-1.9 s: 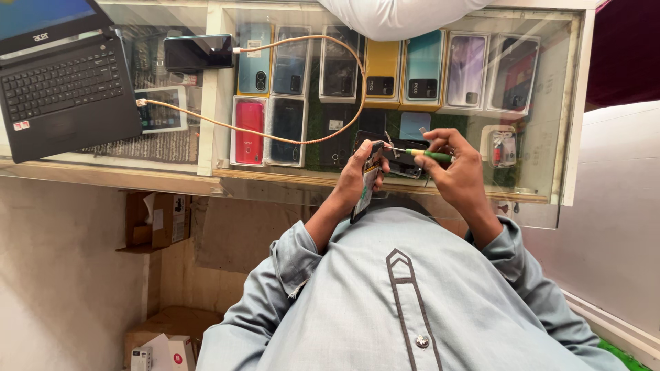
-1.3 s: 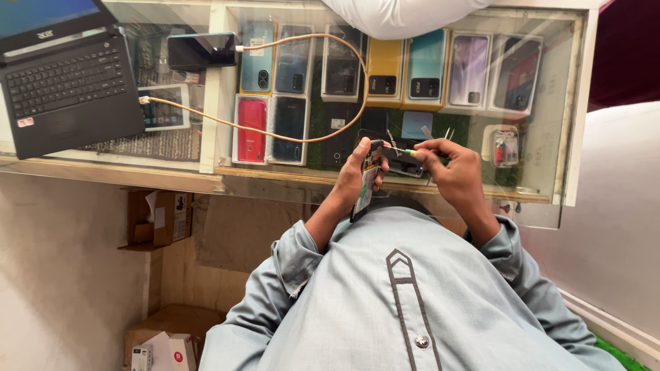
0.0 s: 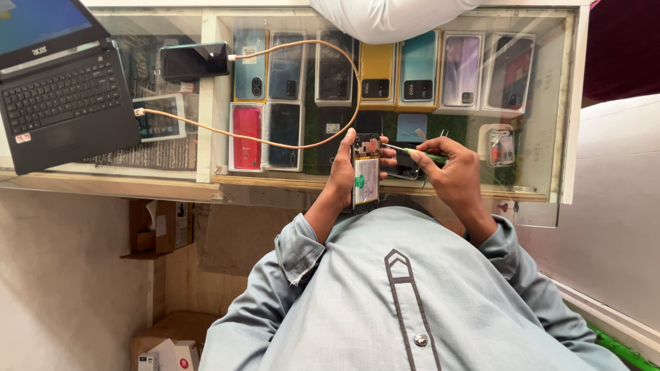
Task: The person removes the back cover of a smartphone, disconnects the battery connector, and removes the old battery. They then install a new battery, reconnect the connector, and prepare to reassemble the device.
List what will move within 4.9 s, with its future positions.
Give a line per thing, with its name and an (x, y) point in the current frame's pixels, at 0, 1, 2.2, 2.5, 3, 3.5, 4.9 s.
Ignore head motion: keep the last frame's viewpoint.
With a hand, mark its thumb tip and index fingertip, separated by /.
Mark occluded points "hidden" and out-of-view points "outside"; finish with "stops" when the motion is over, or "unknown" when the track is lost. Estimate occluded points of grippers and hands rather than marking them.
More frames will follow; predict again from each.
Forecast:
left hand: (348, 130)/(386, 139) (366, 136)/(386, 146) (360, 134)/(385, 150) (362, 134)/(386, 152) (345, 126)/(383, 139) (355, 124)/(391, 138) (363, 135)/(385, 152)
right hand: (414, 154)/(419, 150) (406, 150)/(413, 145) (407, 151)/(409, 142) (409, 151)/(413, 143) (411, 161)/(417, 150) (406, 149)/(412, 144) (402, 151)/(403, 136)

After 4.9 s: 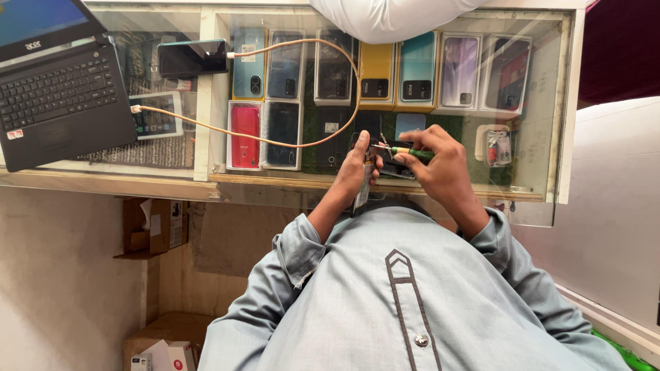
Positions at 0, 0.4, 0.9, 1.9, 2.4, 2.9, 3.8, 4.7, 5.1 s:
green-handled screwdriver: (403, 150) (403, 152) (406, 151) (419, 162) (401, 146) (408, 144) (410, 146) (408, 149) (412, 153)
left hand: (362, 134)/(384, 152) (363, 132)/(384, 153) (362, 132)/(384, 153) (340, 124)/(378, 139) (355, 127)/(387, 147) (366, 135)/(386, 151) (370, 134)/(389, 154) (367, 132)/(386, 153) (355, 126)/(384, 145)
right hand: (401, 151)/(402, 135) (407, 149)/(408, 132) (404, 154)/(407, 137) (417, 162)/(424, 160) (399, 145)/(405, 141) (403, 146)/(412, 143) (413, 143)/(413, 136) (408, 149)/(409, 146) (409, 162)/(416, 152)

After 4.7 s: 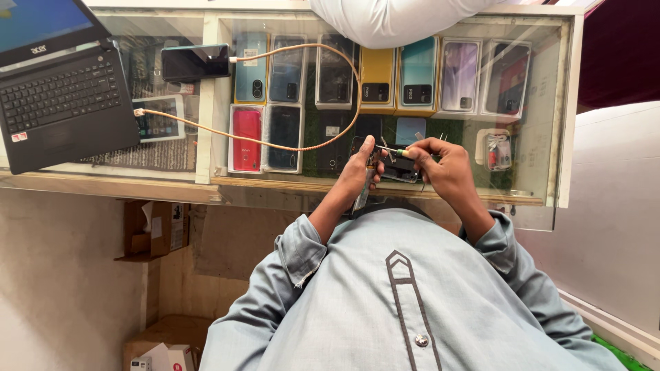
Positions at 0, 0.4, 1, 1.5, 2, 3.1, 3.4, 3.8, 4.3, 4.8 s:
white phone battery with green tab: (364, 190) (362, 184) (367, 176) (367, 180) (364, 181) (364, 184) (364, 184) (363, 185) (367, 178) (366, 177)
left hand: (368, 137)/(386, 157) (356, 130)/(384, 149) (354, 123)/(389, 141) (357, 126)/(390, 145) (363, 129)/(385, 146) (366, 131)/(385, 155) (366, 131)/(386, 152) (366, 132)/(385, 155) (351, 125)/(386, 141) (350, 124)/(387, 140)
right hand: (408, 153)/(409, 150) (409, 166)/(416, 156) (420, 157)/(426, 152) (393, 152)/(398, 146) (399, 149)/(405, 148) (406, 152)/(408, 133) (404, 154)/(407, 138) (404, 152)/(408, 145) (411, 162)/(416, 154) (421, 153)/(425, 148)

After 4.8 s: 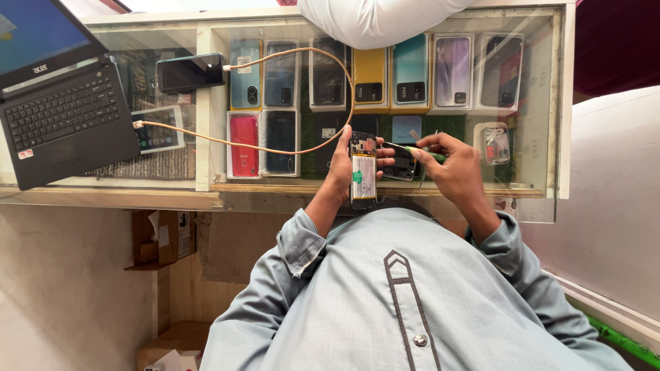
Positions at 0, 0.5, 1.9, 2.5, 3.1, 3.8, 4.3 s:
green-handled screwdriver: (416, 151) (389, 144) (405, 148) stops
left hand: (343, 125)/(382, 139) (349, 129)/(383, 147) (362, 135)/(381, 155) stops
right hand: (415, 152)/(419, 146) (388, 145)/(392, 141) (403, 142)/(406, 131) (404, 145)/(405, 130) (402, 146)/(405, 133) stops

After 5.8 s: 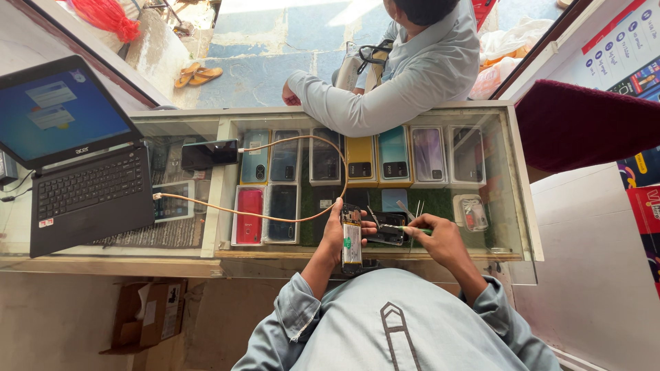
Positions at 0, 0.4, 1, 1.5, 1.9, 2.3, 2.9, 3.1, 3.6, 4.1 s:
opened black smartphone: (352, 239) (353, 240) (365, 240) (367, 246) (369, 246) (369, 249) (361, 251) (348, 249) (350, 248) (360, 244)
green-handled screwdriver: (408, 229) (435, 213) hidden hidden hidden (420, 219) stops
small black camera cover piece: (351, 208) (352, 208) (362, 204) (362, 211) (364, 211) (363, 214) (387, 197) (391, 211) (382, 219) hidden
white phone battery with green tab: (352, 244) (353, 245) (366, 247) (368, 253) (369, 253) (369, 256) (362, 257) (349, 255) (352, 255) (361, 252)
left hand: (335, 196)/(366, 211) (335, 196)/(369, 210) (342, 193)/(386, 207) (348, 198)/(384, 213) (352, 199)/(382, 214) (354, 201)/(380, 223) (340, 205)/(385, 218) (320, 207)/(367, 213) (321, 209)/(367, 214) (339, 209)/(373, 213)
right hand: (406, 228)/(411, 226) (436, 218)/(438, 206) (400, 211)/(399, 201) (368, 217)/(368, 209) (365, 221)/(372, 216) (365, 223)/(369, 215) (391, 202)/(389, 190) (394, 213)/(391, 203) (382, 214)/(384, 211) (368, 230)/(369, 223)

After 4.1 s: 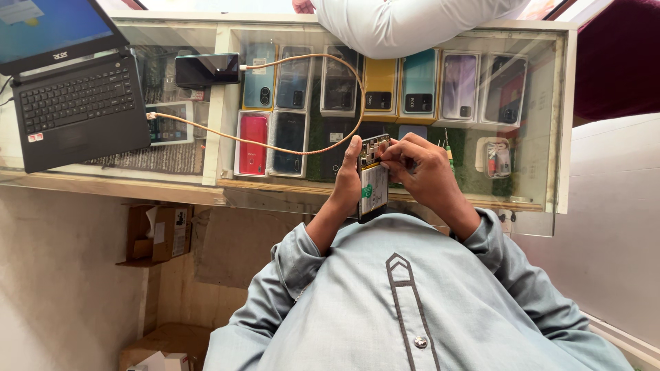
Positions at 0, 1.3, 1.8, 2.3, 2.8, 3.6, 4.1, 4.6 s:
opened black smartphone: (373, 178) (365, 170) (366, 161) (369, 157) (368, 152) (378, 168) (376, 173) (378, 174)
white phone battery with green tab: (373, 188) (368, 177) (369, 166) (372, 161) (371, 155) (378, 169) (383, 178) (394, 178)
left hand: (354, 138)/(390, 146) (328, 130)/(375, 131) (330, 133)/(369, 122) (332, 130)/(371, 118) (333, 127)/(373, 114) (354, 133)/(388, 136) (348, 138)/(387, 138) (376, 157)/(388, 135)
right hand: (384, 164)/(387, 156) (389, 171)/(392, 164) (367, 186)/(374, 179) (371, 175)/(379, 172) (372, 172)/(377, 162) (373, 184)/(384, 186) (385, 184)/(394, 191) (395, 180)/(403, 184)

